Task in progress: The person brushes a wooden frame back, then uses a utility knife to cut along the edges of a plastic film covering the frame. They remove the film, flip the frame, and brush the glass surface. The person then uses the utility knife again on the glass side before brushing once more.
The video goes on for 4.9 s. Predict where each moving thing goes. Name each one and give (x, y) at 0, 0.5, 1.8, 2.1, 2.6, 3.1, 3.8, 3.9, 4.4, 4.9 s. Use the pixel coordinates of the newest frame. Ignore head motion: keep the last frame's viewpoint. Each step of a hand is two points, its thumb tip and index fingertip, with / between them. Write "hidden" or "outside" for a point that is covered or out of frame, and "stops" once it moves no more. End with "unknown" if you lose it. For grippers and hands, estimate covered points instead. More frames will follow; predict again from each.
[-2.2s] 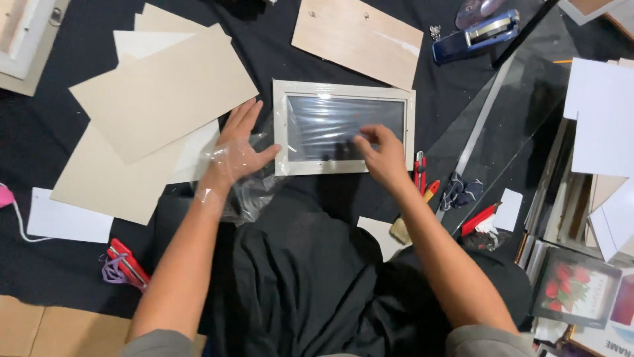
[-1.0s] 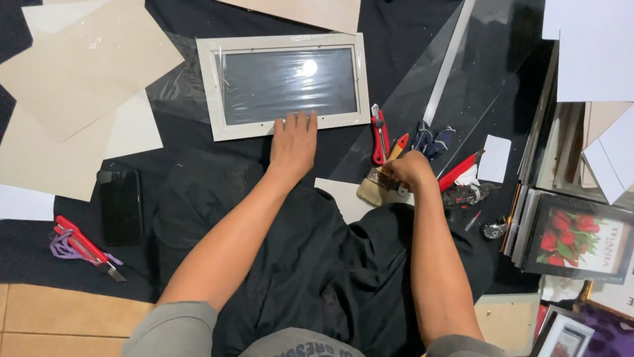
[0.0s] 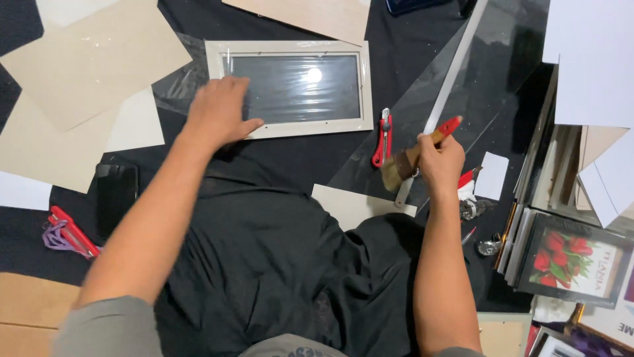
paintbrush with red-tipped wooden handle: (414, 159) (303, 95) (219, 51) (226, 44) (246, 51) (337, 54) (257, 102) (251, 106) (255, 96) (230, 99)
left hand: (259, 124)/(245, 82) (232, 142)/(218, 105) (230, 138)/(216, 105) (228, 137)/(215, 105) (228, 137)/(216, 106) (229, 136)/(216, 104) (230, 139)/(223, 110) stops
right hand: (424, 139)/(423, 144) (308, 89)/(311, 98) (237, 45)/(248, 71) (249, 36)/(252, 57) (260, 48)/(264, 62) (350, 60)/(349, 56) (279, 95)/(281, 97) (262, 108)/(265, 105) (262, 100)/(267, 96) (247, 98)/(249, 99)

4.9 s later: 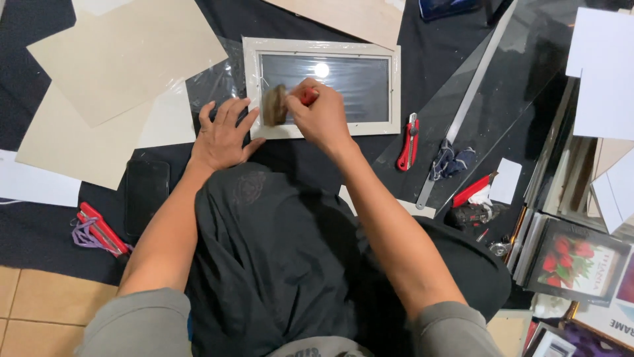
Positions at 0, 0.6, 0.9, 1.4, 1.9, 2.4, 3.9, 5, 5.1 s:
paintbrush with red-tipped wooden handle: (286, 102) (355, 102) (387, 100) (423, 85) (403, 81) (400, 74) (287, 47) (326, 104) (383, 81)
right hand: (292, 99)/(294, 100) (369, 87)/(369, 90) (390, 90)/(393, 102) (426, 84)/(424, 86) (406, 71)/(406, 75) (410, 58)/(411, 69) (295, 42)/(290, 46) (342, 93)/(341, 89) (385, 78)/(384, 78)

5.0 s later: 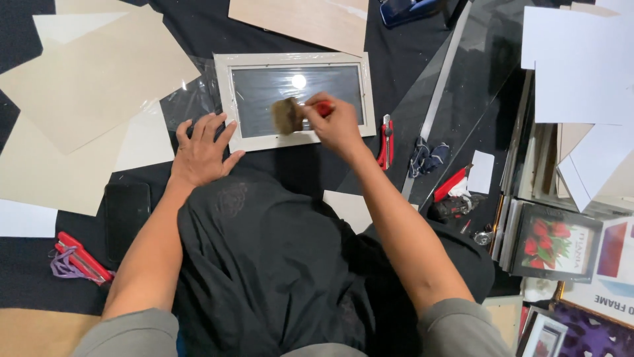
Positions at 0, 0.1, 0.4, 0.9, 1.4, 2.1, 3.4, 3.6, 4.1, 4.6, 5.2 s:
paintbrush with red-tipped wooden handle: (300, 113) (352, 88) (323, 99) (267, 116) (357, 81) (348, 72) (352, 172) (356, 172) (356, 172) (356, 172) (356, 130)
dark blue rag: (428, 158) (428, 158) (428, 158) (428, 158) (428, 158) (428, 158) (428, 158) (428, 158) (426, 154) (437, 145) (437, 145)
right hand: (314, 101)/(313, 98) (353, 84)/(352, 84) (333, 93)/(334, 92) (268, 112)/(267, 105) (357, 82)/(358, 81) (355, 70)/(354, 67) (334, 198)/(329, 185) (369, 170)/(362, 161) (429, 158)/(443, 145) (410, 161)/(421, 137) (364, 130)/(366, 124)

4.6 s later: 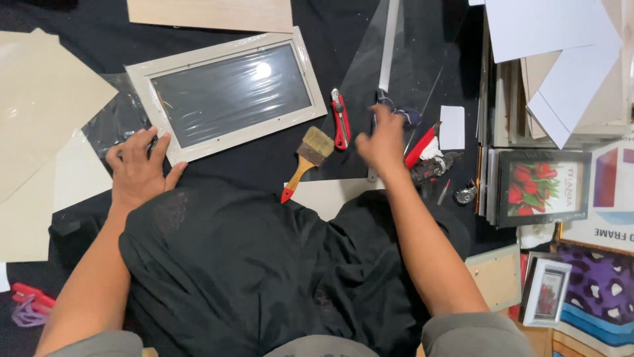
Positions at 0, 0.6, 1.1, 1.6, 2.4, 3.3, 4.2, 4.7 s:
paintbrush with red-tipped wooden handle: (308, 161) (283, 120) (277, 84) (267, 95) (290, 42) (186, 113) (154, 86) (252, 51)
right hand: (364, 137)/(370, 109) (292, 117)/(293, 110) (277, 79)/(278, 76) (272, 90)/(272, 86) (292, 29)/(294, 32) (196, 109)/(195, 103) (158, 66)/(162, 73) (261, 40)/(258, 43)

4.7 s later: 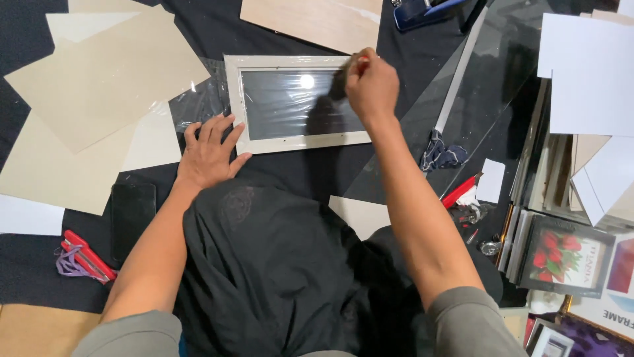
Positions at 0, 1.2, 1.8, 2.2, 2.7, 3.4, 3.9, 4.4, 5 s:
paintbrush with red-tipped wooden handle: (350, 72) (375, 93) (383, 96) (391, 65) (277, 118) (297, 81) (375, 72) (422, 167) (482, 171)
left hand: (250, 152)/(240, 126) (249, 152)/(241, 126) (250, 152)/(241, 125) (250, 152)/(242, 126) (250, 154)/(241, 126) (249, 154)/(240, 127) (249, 152)/(241, 125) (248, 153)/(241, 126) (332, 158)/(334, 128)
right hand: (360, 65)/(355, 66) (376, 93)/(373, 91) (386, 81)/(389, 88) (395, 58)/(392, 62) (285, 110)/(281, 109) (311, 73)/(311, 73) (374, 82)/(370, 74) (399, 185)/(403, 170) (428, 177)/(450, 169)

